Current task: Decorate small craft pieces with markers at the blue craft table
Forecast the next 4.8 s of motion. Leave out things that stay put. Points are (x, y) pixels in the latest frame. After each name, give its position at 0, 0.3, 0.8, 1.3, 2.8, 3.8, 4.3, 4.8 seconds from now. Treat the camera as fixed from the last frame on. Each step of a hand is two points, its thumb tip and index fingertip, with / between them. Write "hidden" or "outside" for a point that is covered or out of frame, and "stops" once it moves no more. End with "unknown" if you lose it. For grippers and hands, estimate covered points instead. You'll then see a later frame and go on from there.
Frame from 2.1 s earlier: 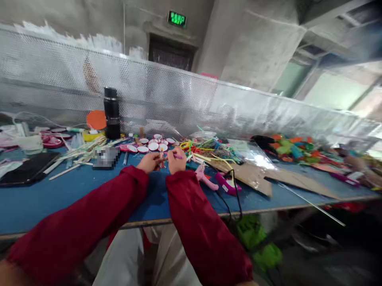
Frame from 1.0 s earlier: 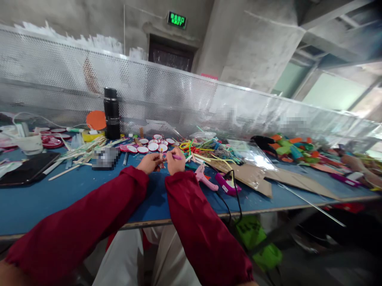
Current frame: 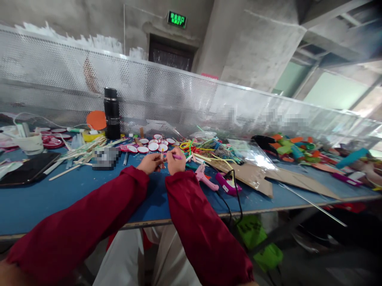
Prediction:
pink marker: (176, 156) (176, 156) (176, 156) (175, 156) (169, 159) stops
left hand: (169, 160)/(162, 163) (169, 161)/(163, 163) (169, 161)/(163, 163) (169, 161)/(163, 164) (162, 158)/(161, 163) (160, 163)/(159, 165) stops
right hand: (170, 151)/(169, 156) (170, 152)/(169, 157) (170, 151)/(170, 156) (169, 151)/(169, 155) (163, 156)/(162, 158) stops

